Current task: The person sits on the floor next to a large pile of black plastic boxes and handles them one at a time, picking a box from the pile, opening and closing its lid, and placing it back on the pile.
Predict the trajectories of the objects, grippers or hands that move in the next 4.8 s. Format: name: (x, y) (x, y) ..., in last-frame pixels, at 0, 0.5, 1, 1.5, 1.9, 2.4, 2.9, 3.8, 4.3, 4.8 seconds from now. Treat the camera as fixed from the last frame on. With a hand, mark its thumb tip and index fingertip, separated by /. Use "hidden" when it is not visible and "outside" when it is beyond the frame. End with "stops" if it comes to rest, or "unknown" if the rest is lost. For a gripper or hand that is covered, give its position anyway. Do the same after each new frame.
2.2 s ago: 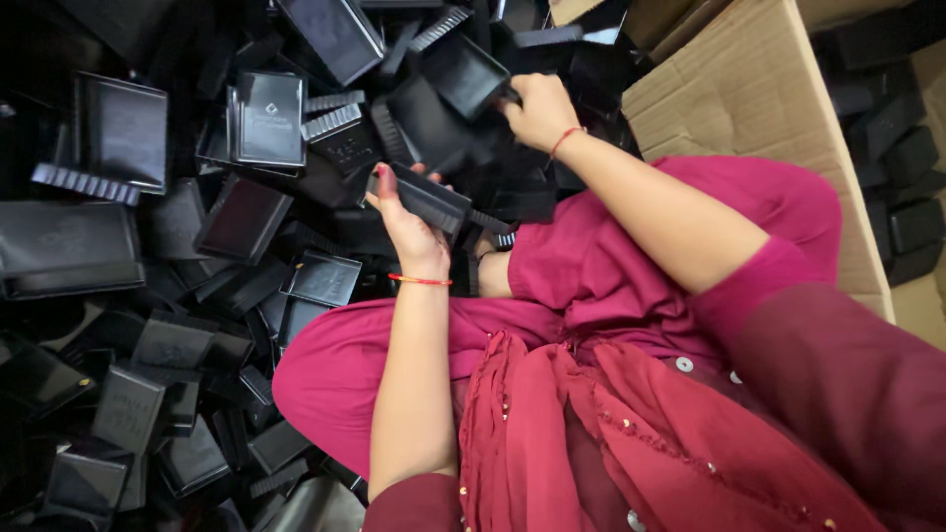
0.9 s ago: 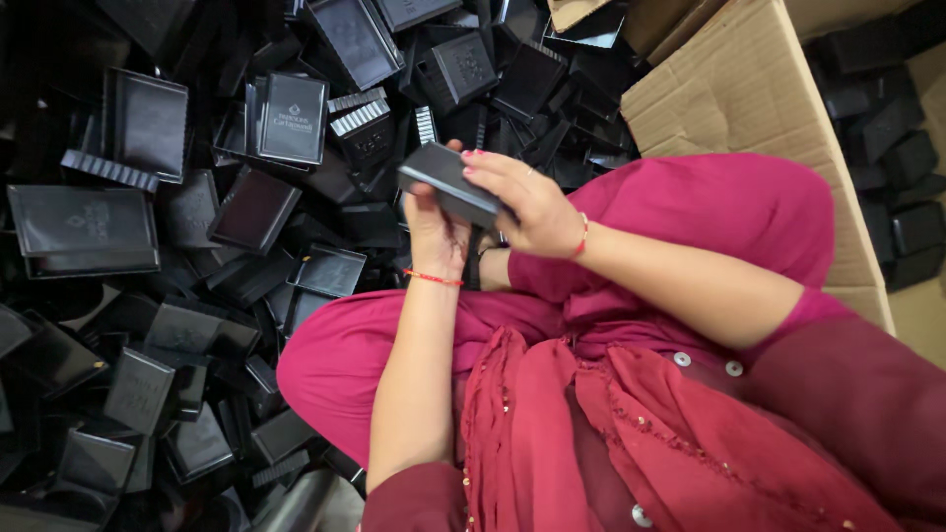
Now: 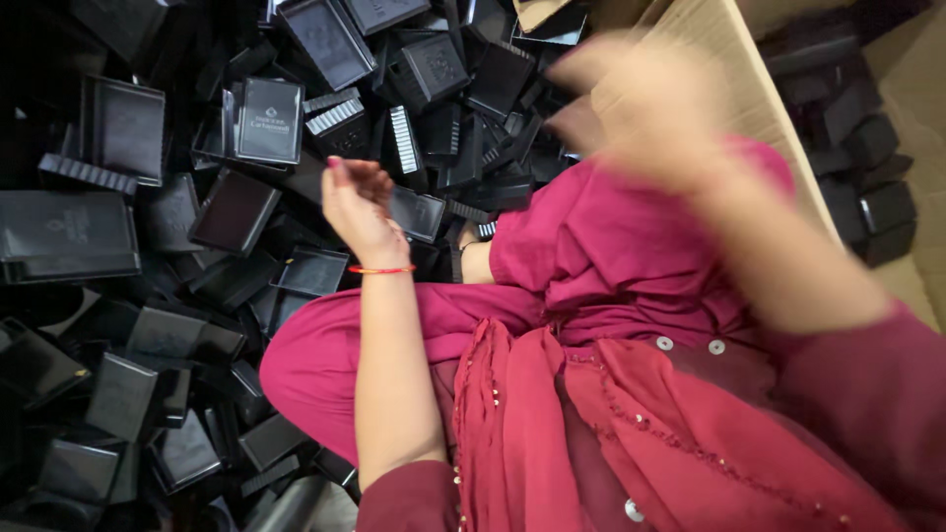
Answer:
black plastic box base: hidden (456, 170) (425, 186) (423, 188) (410, 182) (450, 163) (453, 170) (453, 185) (483, 207) hidden
black plastic box lid: hidden hidden hidden (491, 32) (384, 128) (495, 155) (476, 163) (455, 167) (485, 198) hidden
left hand: (330, 162)/(358, 170) (411, 153)/(414, 147) (365, 170)/(396, 146) (372, 166)/(393, 149) (347, 169)/(376, 134) (447, 177)/(428, 112) (478, 206)/(445, 131) (425, 184)/(419, 145) (387, 180)/(442, 180) (344, 157)/(375, 165)
right hand: (580, 133)/(579, 91) (500, 201)/(489, 183) unknown

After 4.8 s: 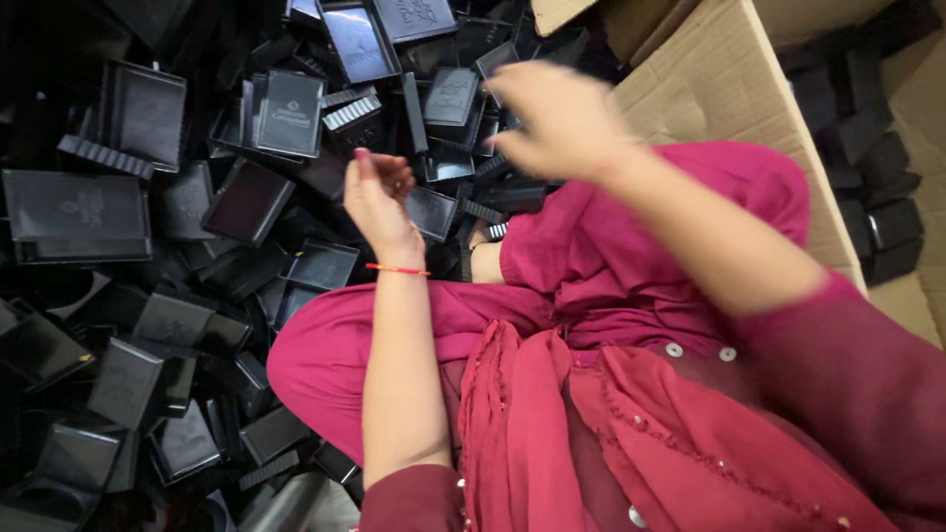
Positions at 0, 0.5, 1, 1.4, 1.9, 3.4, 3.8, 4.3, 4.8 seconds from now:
black plastic box lid: (451, 96) (470, 85) hidden hidden hidden hidden hidden hidden hidden
black plastic box base: hidden hidden hidden hidden hidden (433, 174) (440, 171) (441, 188) (579, 129)
black plastic box lid: hidden hidden hidden hidden hidden (497, 99) (440, 147) (438, 164) (585, 121)
left hand: (358, 154)/(387, 164) (435, 144)/(451, 152) (428, 150)/(442, 156) (423, 149)/(432, 152) (433, 157)/(436, 156) (374, 164)/(395, 129) (413, 165)/(409, 128) (408, 172)/(417, 144) (359, 169)/(403, 157)
right hand: (502, 142)/(498, 79) (472, 116)/(458, 55) (471, 157)/(443, 99) (491, 132)/(481, 112) (473, 171)/(453, 111) (498, 111)/(495, 77) (466, 174)/(437, 138) (473, 219)/(442, 163) (624, 190)/(609, 127)

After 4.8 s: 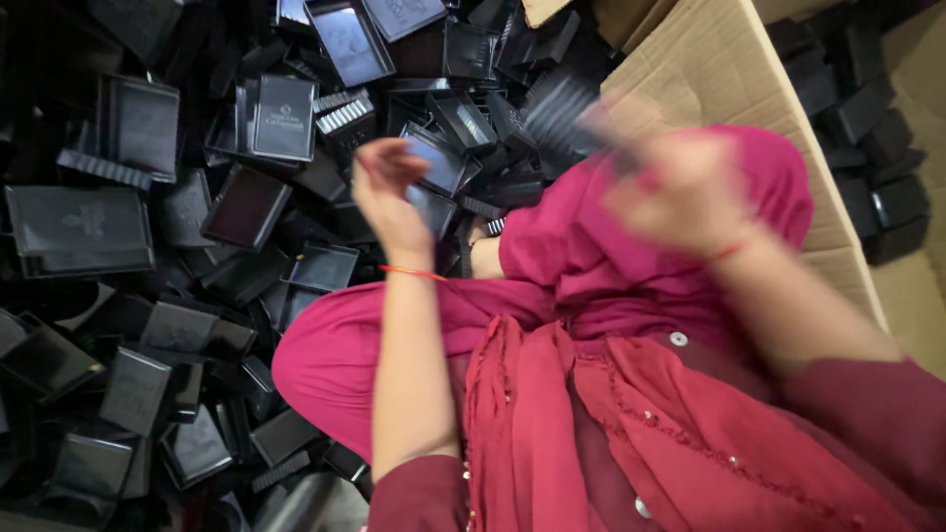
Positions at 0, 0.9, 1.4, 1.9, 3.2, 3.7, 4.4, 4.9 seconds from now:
black plastic box lid: hidden (420, 173) (430, 168) (441, 164) (438, 157) (441, 156) hidden hidden
black plastic box base: hidden hidden (452, 98) (449, 124) (441, 144) (443, 147) hidden hidden
left hand: (354, 170)/(398, 156) (377, 155)/(376, 137) (389, 158)/(400, 146) (398, 153)/(414, 139) (424, 158)/(393, 126) (434, 157)/(405, 131) (323, 159)/(368, 143) (397, 157)/(413, 162)
right hand: (622, 178)/(604, 115) (440, 179)/(434, 170) (497, 121)/(475, 88) (470, 156)/(451, 117) (463, 183)/(444, 133) (468, 169)/(443, 138) (782, 40)/outside (494, 133)/(491, 95)

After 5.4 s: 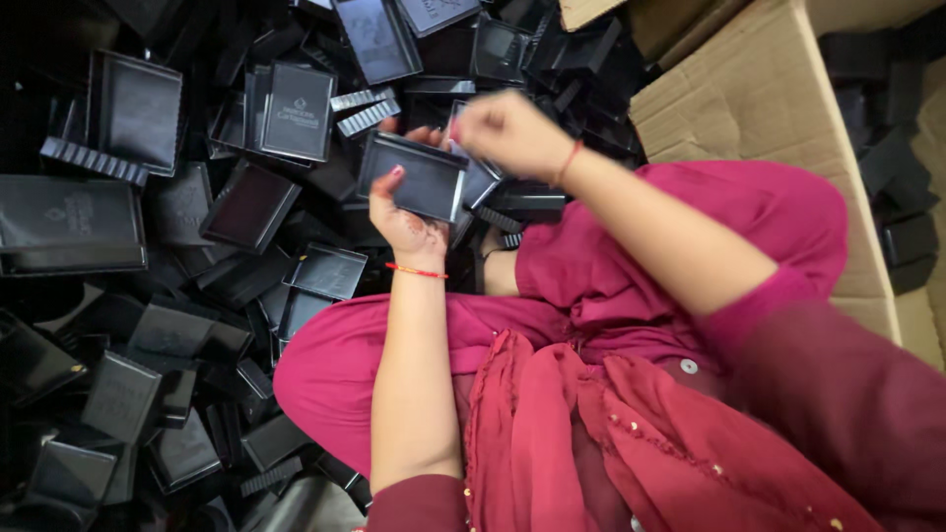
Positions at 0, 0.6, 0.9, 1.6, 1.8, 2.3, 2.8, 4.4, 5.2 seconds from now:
black plastic box base: (414, 177) (455, 167) (466, 168) (483, 182) (474, 181) (474, 186) (464, 194) hidden hidden
black plastic box lid: hidden (506, 75) (480, 130) (503, 167) (515, 162) (491, 175) (468, 177) hidden hidden
black plastic box base: hidden hidden hidden hidden hidden hidden hidden (479, 165) (434, 171)
left hand: (396, 164)/(394, 119) (393, 146)/(418, 121) (430, 151)/(437, 118) (485, 200)/(467, 129) (486, 198)/(461, 127) (475, 200)/(457, 136) (443, 189)/(440, 154) (360, 155)/(383, 164) (406, 146)/(420, 150)
right hand: (455, 130)/(450, 127) (499, 82)/(523, 50) (492, 151)/(519, 112) (525, 199)/(506, 144) (531, 200)/(515, 144) (507, 210)/(489, 157) (488, 212)/(464, 168) (477, 185)/(484, 167) (485, 48)/(498, 22)

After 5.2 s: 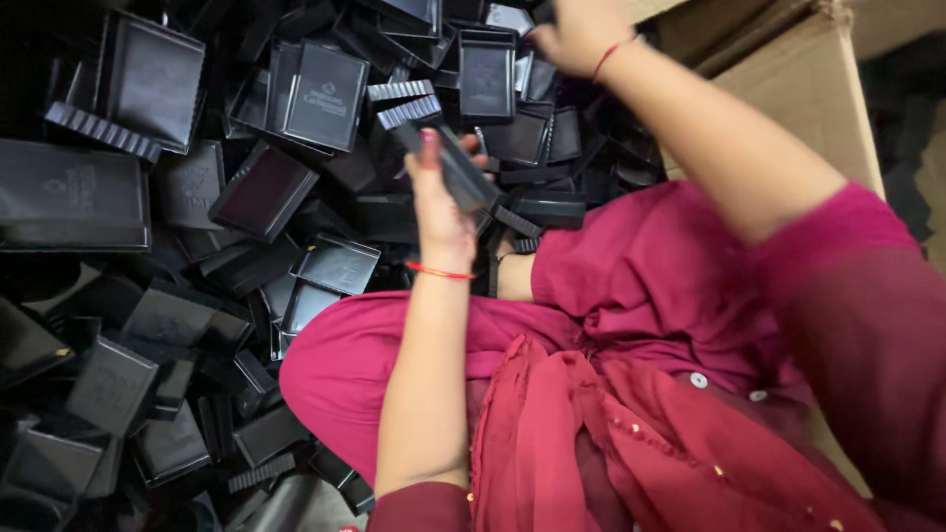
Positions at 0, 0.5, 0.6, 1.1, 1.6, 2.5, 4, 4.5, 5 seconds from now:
black plastic box base: (451, 166) (481, 169) (482, 169) (484, 175) (521, 184) (495, 220) hidden hidden hidden
black plastic box lid: (542, 15) (537, 41) (536, 45) (540, 142) (534, 167) (501, 216) hidden hidden hidden
black plastic box base: hidden hidden hidden (488, 104) (488, 104) (488, 104) (430, 156) (439, 158) (423, 164)
left hand: (425, 137)/(436, 142) (456, 139)/(469, 138) (448, 138)/(463, 137) (456, 153)/(485, 113) (510, 195)/(491, 117) (448, 157)/(460, 170) (398, 151)/(425, 121) (397, 146)/(419, 136) (375, 147)/(375, 113)

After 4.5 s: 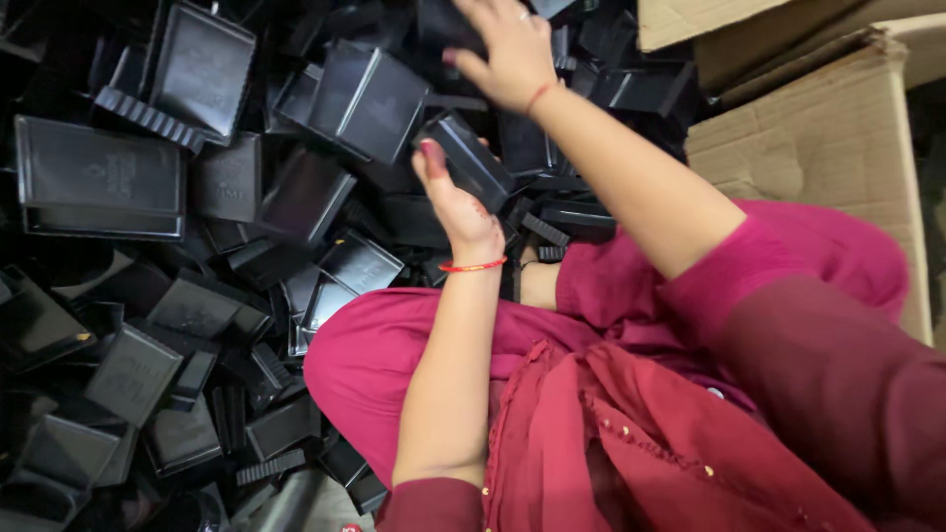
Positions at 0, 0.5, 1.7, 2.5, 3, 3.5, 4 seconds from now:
black plastic box base: (466, 163) (452, 168) (545, 195) (792, 142) hidden hidden hidden
black plastic box lid: hidden (532, 119) (556, 184) (801, 134) hidden hidden hidden
black plastic box lid: hidden hidden (357, 105) (357, 105) (349, 80) (432, 99) (501, 163)
black plastic box base: hidden hidden (487, 121) (487, 121) (487, 121) (516, 172) (552, 162)
left hand: (424, 148)/(445, 139) (405, 148)/(405, 114) (542, 215)/(522, 142) (430, 141)/(449, 151) (370, 119)/(307, 75) (445, 151)/(409, 119) (501, 206)/(474, 138)

